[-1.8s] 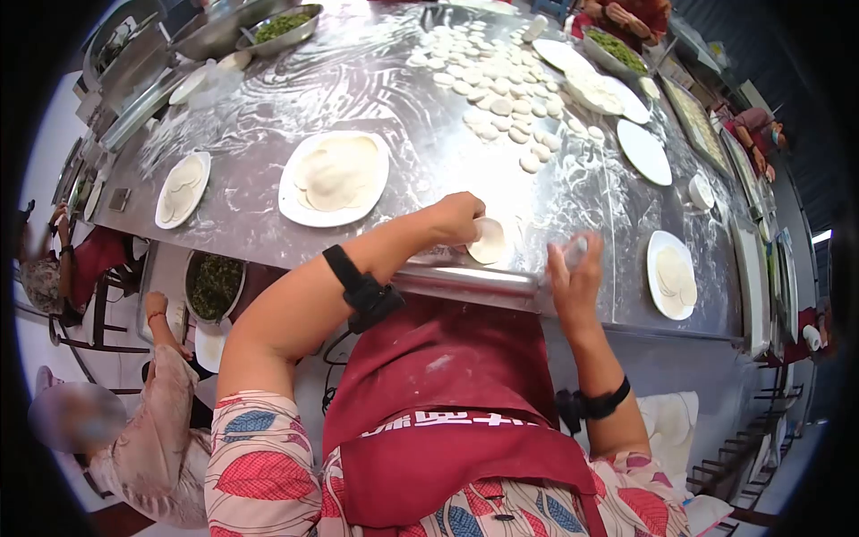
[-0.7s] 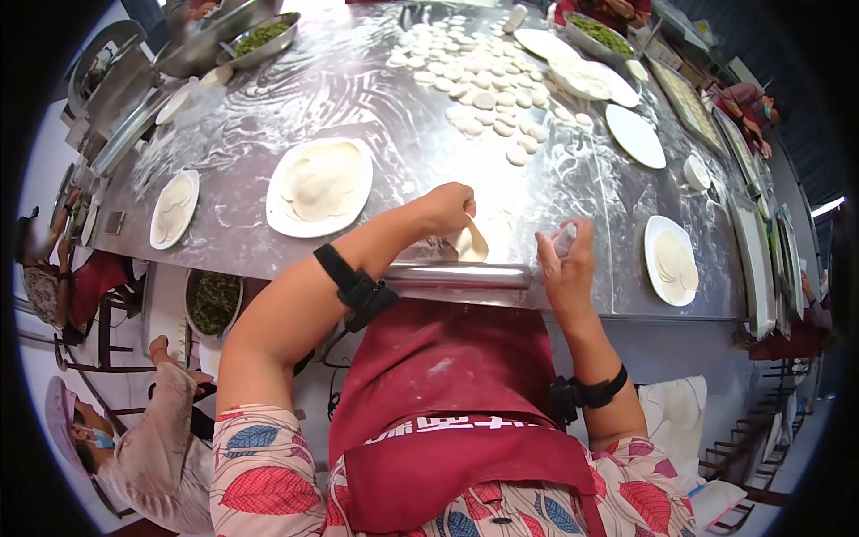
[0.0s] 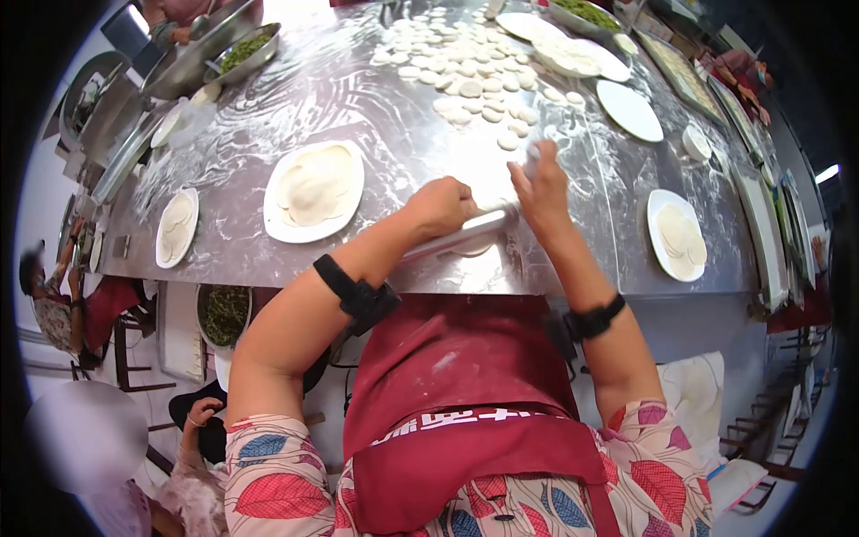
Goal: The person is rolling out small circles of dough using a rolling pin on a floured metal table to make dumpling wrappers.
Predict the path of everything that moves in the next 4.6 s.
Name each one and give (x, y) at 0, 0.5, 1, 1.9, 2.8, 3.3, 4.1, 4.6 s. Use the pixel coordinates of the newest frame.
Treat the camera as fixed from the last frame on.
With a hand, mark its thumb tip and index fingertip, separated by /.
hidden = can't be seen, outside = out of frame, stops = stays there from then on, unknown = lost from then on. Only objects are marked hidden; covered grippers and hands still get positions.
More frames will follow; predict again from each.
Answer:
steel rolling pin with handle: (459, 234) (466, 268) (449, 273) (468, 266) (465, 273) (468, 271) (470, 254) (470, 247)
round dough wrapper: (472, 236) (483, 228) (373, 203) (312, 186) stops
small dough disc: hidden hidden hidden hidden (478, 183) (473, 236) (482, 237) (480, 230)
left hand: (474, 208)/(466, 210) (476, 221)/(464, 213) (347, 192)/(349, 188) (517, 133)/(527, 106) (480, 188)/(481, 178) (474, 223)/(471, 217) (480, 231)/(476, 227) (477, 225)/(470, 223)
right hand: (512, 165)/(534, 146) (540, 219)/(561, 205) (541, 226)/(560, 214) (536, 221)/(560, 205) (539, 229)/(562, 219) (537, 228)/(558, 215) (532, 201)/(552, 187) (526, 187)/(548, 175)

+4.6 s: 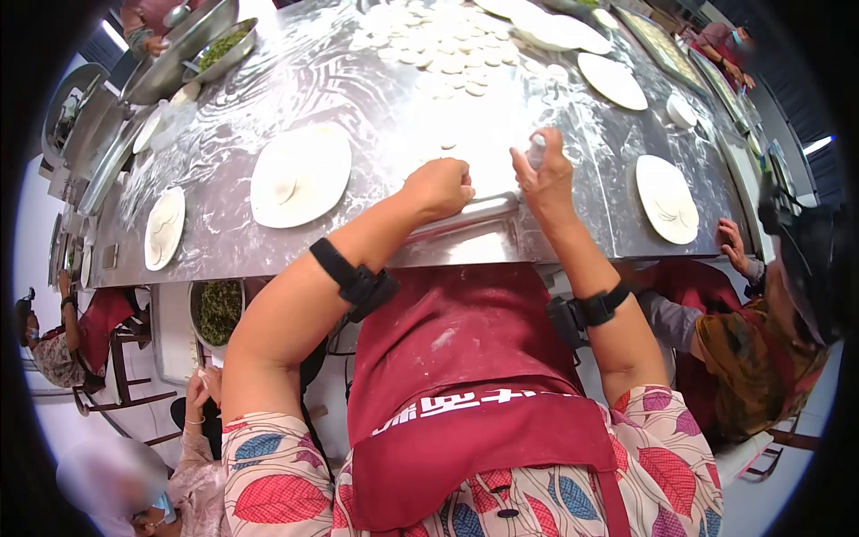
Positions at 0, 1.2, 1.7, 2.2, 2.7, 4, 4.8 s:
steel rolling pin with handle: (463, 216) (458, 238) (461, 228) (464, 222) (462, 214) (473, 245) (450, 242)
small dough disc: (471, 200) (467, 205) (470, 203) (476, 198) (475, 190) (472, 218) (310, 159)
left hand: (468, 195)/(461, 193) (454, 205)/(455, 206) (465, 199)/(450, 202) (466, 197)/(461, 195) (466, 191)/(463, 185) (465, 205)/(458, 198) (420, 134)/(411, 124)
right hand: (516, 154)/(536, 140) (524, 193)/(552, 169) (520, 174)/(546, 154) (520, 160)/(542, 141) (510, 149)/(534, 130) (534, 207)/(555, 187) (532, 199)/(552, 178)

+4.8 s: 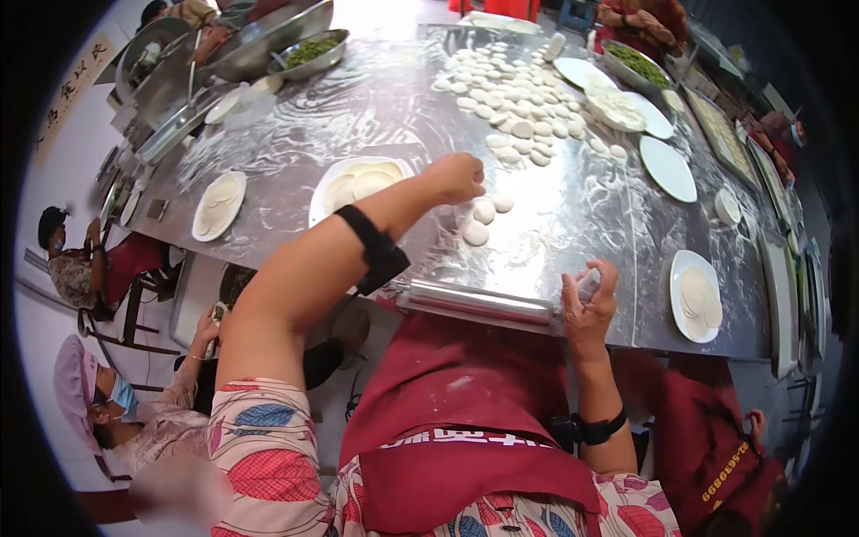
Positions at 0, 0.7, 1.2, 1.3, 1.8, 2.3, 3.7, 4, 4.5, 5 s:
steel rolling pin with handle: (483, 302) (498, 309) (497, 298) (496, 301) (499, 292) (500, 285) (498, 279) (498, 311) stops
small dough disc: (475, 234) (515, 264) (506, 271) (507, 275) (514, 273) (516, 261) (520, 256) (511, 272) stops
left hand: (480, 193)/(474, 181) (518, 253)/(516, 245) (498, 257)/(498, 254) (497, 264)/(499, 261) (506, 268)/(506, 263) (503, 262)/(504, 259) (523, 252)/(511, 252) (506, 262)/(502, 262) stops
right hand: (567, 279)/(589, 264) (565, 283)/(589, 269) (564, 263)/(591, 251) (563, 272)/(587, 259) (567, 246)/(588, 234) (562, 243)/(580, 224) (561, 228)/(574, 212) (566, 291)/(582, 267) (566, 305)/(589, 279) (568, 294)/(591, 272)

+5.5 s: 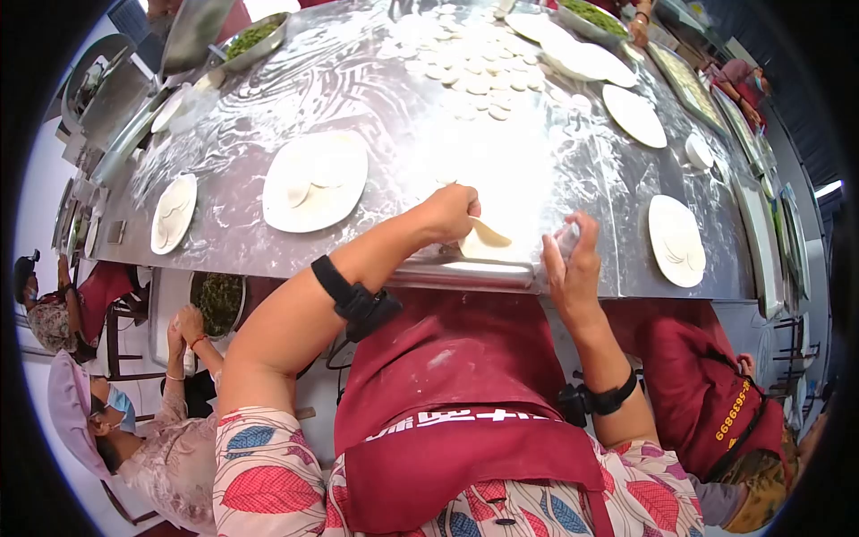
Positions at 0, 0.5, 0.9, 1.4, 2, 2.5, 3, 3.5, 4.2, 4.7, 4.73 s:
steel rolling pin with handle: (472, 274) (473, 273) (452, 273) (461, 273) (457, 270) (485, 263) (482, 244) (481, 238) (478, 269) (475, 256) (471, 248)
small dough disc: (485, 239) (490, 240) (331, 180) (309, 177) stops
small dough disc: hidden (435, 198) (435, 198) (437, 188) (439, 177) (490, 213) (488, 220) (488, 213) (487, 235) (487, 229) (488, 224)
left hand: (467, 217)/(471, 216) (491, 234)/(480, 223) (325, 160)/(324, 162) (456, 201)/(434, 182) (451, 219)/(437, 195) (486, 234)/(481, 221) (484, 228)/(480, 222) (483, 215)/(481, 212) (477, 229)/(472, 230) (472, 224)/(464, 224) (475, 219)/(466, 220)
right hand: (545, 243)/(566, 220) (552, 241)/(571, 218) (551, 241)/(569, 218) (551, 237)/(569, 215) (551, 239)/(564, 222) (551, 211)/(567, 186) (534, 193)/(556, 173) (530, 186)/(548, 167) (541, 228)/(563, 206) (537, 219)/(562, 196) (532, 204)/(555, 182)

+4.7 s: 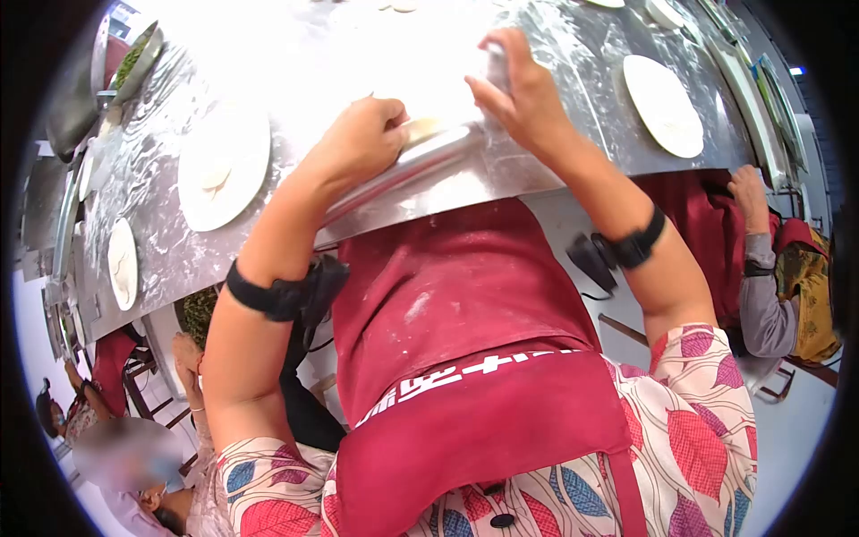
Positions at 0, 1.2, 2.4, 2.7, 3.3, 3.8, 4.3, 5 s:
steel rolling pin with handle: (407, 166) (419, 175) (401, 149) (415, 189) (383, 197) (394, 185) (399, 184) (390, 187)
small dough disc: (420, 130) (431, 132) (409, 120) (419, 142) (208, 162) (214, 155) stops
left hand: (404, 130)/(396, 134) (413, 123)/(413, 120) (398, 122)/(397, 123) (410, 141)/(402, 126) (196, 149)/(193, 143) (250, 114)/(248, 99) (369, 97)/(350, 77) unknown
right hand: (470, 89)/(492, 53) (484, 95)/(504, 60) (452, 55)/(465, 23) (500, 117)/(516, 83) (499, 104)/(513, 74) (497, 98)/(512, 67) (495, 101)/(507, 66) (501, 102)/(512, 73)

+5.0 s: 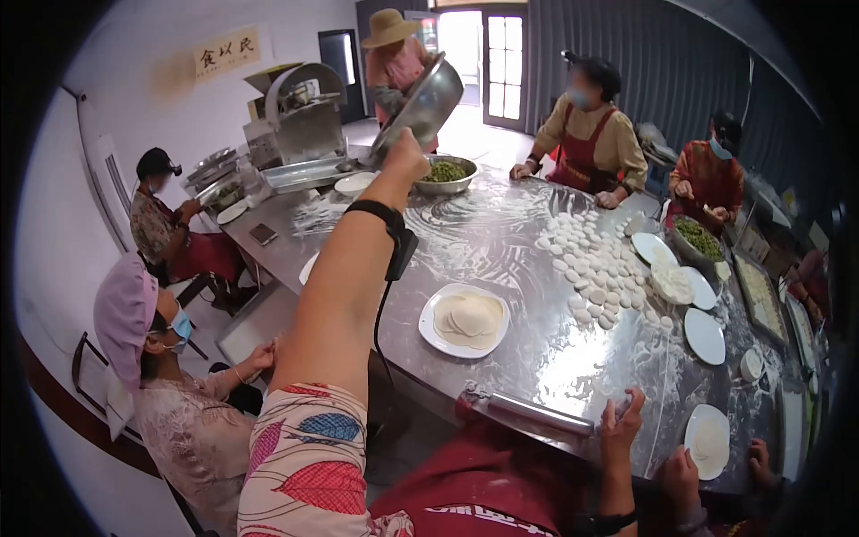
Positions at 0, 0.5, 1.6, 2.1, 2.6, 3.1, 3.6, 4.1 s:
left hand: (422, 162)/(410, 139) (563, 372)/(563, 374) (444, 215)/(448, 194) (504, 285)/(507, 284) (571, 392)/(571, 388) (564, 391)/(562, 386) stops

